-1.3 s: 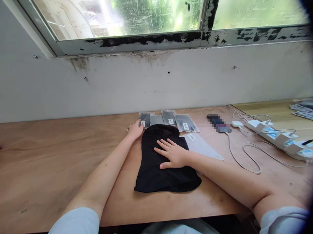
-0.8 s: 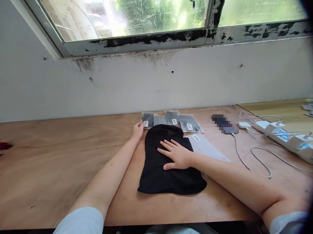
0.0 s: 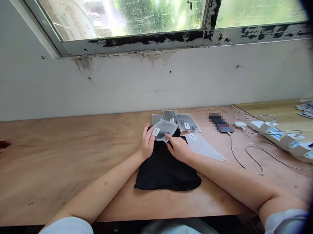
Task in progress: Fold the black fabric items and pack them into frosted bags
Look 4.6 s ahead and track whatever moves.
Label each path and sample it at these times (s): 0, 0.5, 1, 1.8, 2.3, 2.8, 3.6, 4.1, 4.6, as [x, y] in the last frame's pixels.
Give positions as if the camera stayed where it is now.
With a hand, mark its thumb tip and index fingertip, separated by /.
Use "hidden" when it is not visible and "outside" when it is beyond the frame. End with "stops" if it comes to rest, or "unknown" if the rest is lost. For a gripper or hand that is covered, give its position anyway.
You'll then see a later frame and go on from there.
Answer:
left hand: [154, 134]/[155, 125] [161, 143]/[166, 133] [157, 142]/[165, 136] [159, 142]/[162, 137] [161, 143]/[163, 141] [157, 140]/[161, 138] [153, 135]/[156, 135] [153, 135]/[152, 133] [155, 136]/[152, 135]
right hand: [168, 144]/[166, 133] [166, 144]/[165, 144] [169, 140]/[165, 141] [182, 131]/[182, 128] [186, 127]/[183, 124] [176, 134]/[174, 134] [181, 129]/[177, 129] [179, 133]/[179, 133] [180, 121]/[178, 123]

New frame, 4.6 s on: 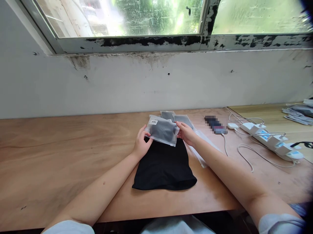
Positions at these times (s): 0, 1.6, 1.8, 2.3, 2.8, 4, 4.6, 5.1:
frosted plastic bag: [162, 131] [212, 148] [210, 152] [206, 152] [204, 153] [204, 147] stops
left hand: [152, 137]/[150, 136] [151, 136]/[150, 130] [150, 136]/[150, 130] [150, 136]/[150, 131] [150, 136]/[150, 132] [150, 136]/[150, 131] [152, 138]/[149, 126] [150, 135]/[150, 133]
right hand: [177, 122]/[175, 124] [215, 140]/[210, 136] [212, 142]/[208, 139] [190, 144]/[193, 136] [188, 142]/[192, 134] [185, 139]/[191, 131] [163, 137]/[162, 132] [167, 145]/[165, 140]

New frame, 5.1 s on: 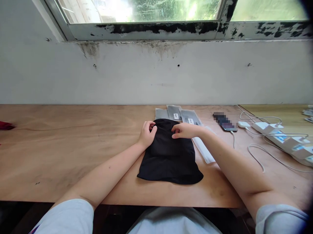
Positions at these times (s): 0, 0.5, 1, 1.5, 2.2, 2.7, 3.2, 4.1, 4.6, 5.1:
black fabric piece: [165, 131] [174, 132] hidden hidden hidden [176, 156] stops
frosted plastic bag: [161, 114] [161, 114] [161, 114] [161, 114] [161, 114] [161, 114] [161, 114] [164, 120] [166, 124] [166, 123]
left hand: [156, 127]/[155, 124] [162, 126]/[164, 119] [156, 118]/[153, 109] [161, 123]/[157, 105] [150, 117]/[150, 115] [158, 126]/[156, 119] [157, 119]/[159, 118] unknown
right hand: [173, 137]/[170, 133] [178, 137]/[168, 131] [165, 135]/[161, 127] [173, 116]/[174, 113] [188, 121]/[185, 116] [164, 140]/[165, 125] [163, 141]/[164, 129] [168, 131]/[173, 116] [168, 131]/[167, 128] [166, 136]/[163, 136]

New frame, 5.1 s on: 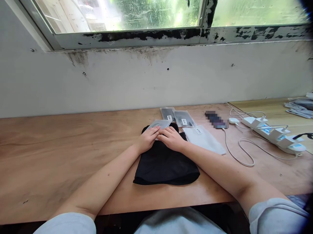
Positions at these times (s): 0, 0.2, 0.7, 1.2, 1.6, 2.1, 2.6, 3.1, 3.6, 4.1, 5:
frosted plastic bag: [159, 125] [159, 126] [159, 127] [159, 131] [164, 134] [168, 137] [171, 143] [173, 126] [206, 108] [206, 122] [206, 144]
black fabric piece: hidden hidden hidden hidden hidden hidden hidden [157, 135] [164, 129] [169, 130] [169, 129]
left hand: [157, 137]/[163, 130] [156, 137]/[162, 129] [151, 133]/[157, 129] [159, 144]/[162, 131] [155, 140]/[160, 133] [157, 139]/[164, 134] [159, 141]/[164, 132] [159, 139]/[149, 120] [158, 138]/[159, 136] [158, 136]/[160, 136] [158, 135]/[159, 138]
right hand: [160, 139]/[158, 139] [164, 132]/[162, 131] [174, 125]/[170, 125] [172, 124]/[170, 125] [182, 138]/[182, 137] [171, 127]/[167, 127] [170, 130]/[169, 130] [176, 116]/[176, 117] [216, 95]/[214, 93] unknown

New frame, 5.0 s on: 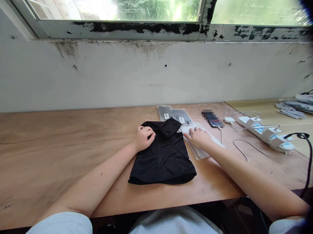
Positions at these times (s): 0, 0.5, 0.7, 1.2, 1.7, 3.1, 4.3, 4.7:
black fabric piece: [166, 128] [166, 128] [166, 128] [166, 128] [166, 128] [165, 130] [165, 116] [162, 130]
left hand: [154, 134]/[155, 136] [154, 134]/[155, 137] [154, 134]/[155, 137] [154, 134]/[155, 137] [154, 134]/[155, 137] [154, 134]/[155, 137] [164, 134]/[159, 121] [155, 132]/[156, 125]
right hand: [185, 134]/[191, 133] [185, 132]/[192, 132] [184, 132]/[191, 131] [189, 134]/[189, 136] [185, 135]/[187, 139] [181, 136]/[180, 130] [166, 112]/[163, 105] [164, 121]/[164, 115]

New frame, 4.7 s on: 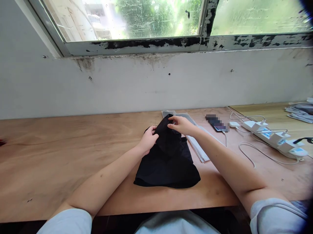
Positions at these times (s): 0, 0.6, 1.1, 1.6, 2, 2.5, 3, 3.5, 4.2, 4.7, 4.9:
black fabric piece: [167, 133] [164, 135] [161, 127] [166, 152] [166, 160] stops
frosted bag with black fabric: [168, 114] [168, 114] [168, 114] [168, 114] [168, 114] [168, 114] [168, 114] [168, 114] [161, 113] [154, 128] [156, 127]
left hand: [160, 136]/[161, 129] [160, 137]/[161, 127] [143, 112]/[144, 109] [147, 124]/[148, 123] [164, 142]/[161, 132] [164, 143]/[160, 132] [165, 143]/[160, 132] [165, 143]/[160, 133] [165, 141]/[160, 132] [159, 137]/[160, 136] [158, 137]/[159, 133]
right hand: [168, 125]/[168, 119] [171, 140]/[168, 123] [181, 116]/[179, 100] [188, 129]/[180, 119] [169, 135]/[169, 127] [167, 135]/[166, 129] [166, 133]/[170, 128] [166, 133]/[169, 127] [163, 121]/[164, 111] [164, 144]/[154, 141] [164, 144]/[156, 140]

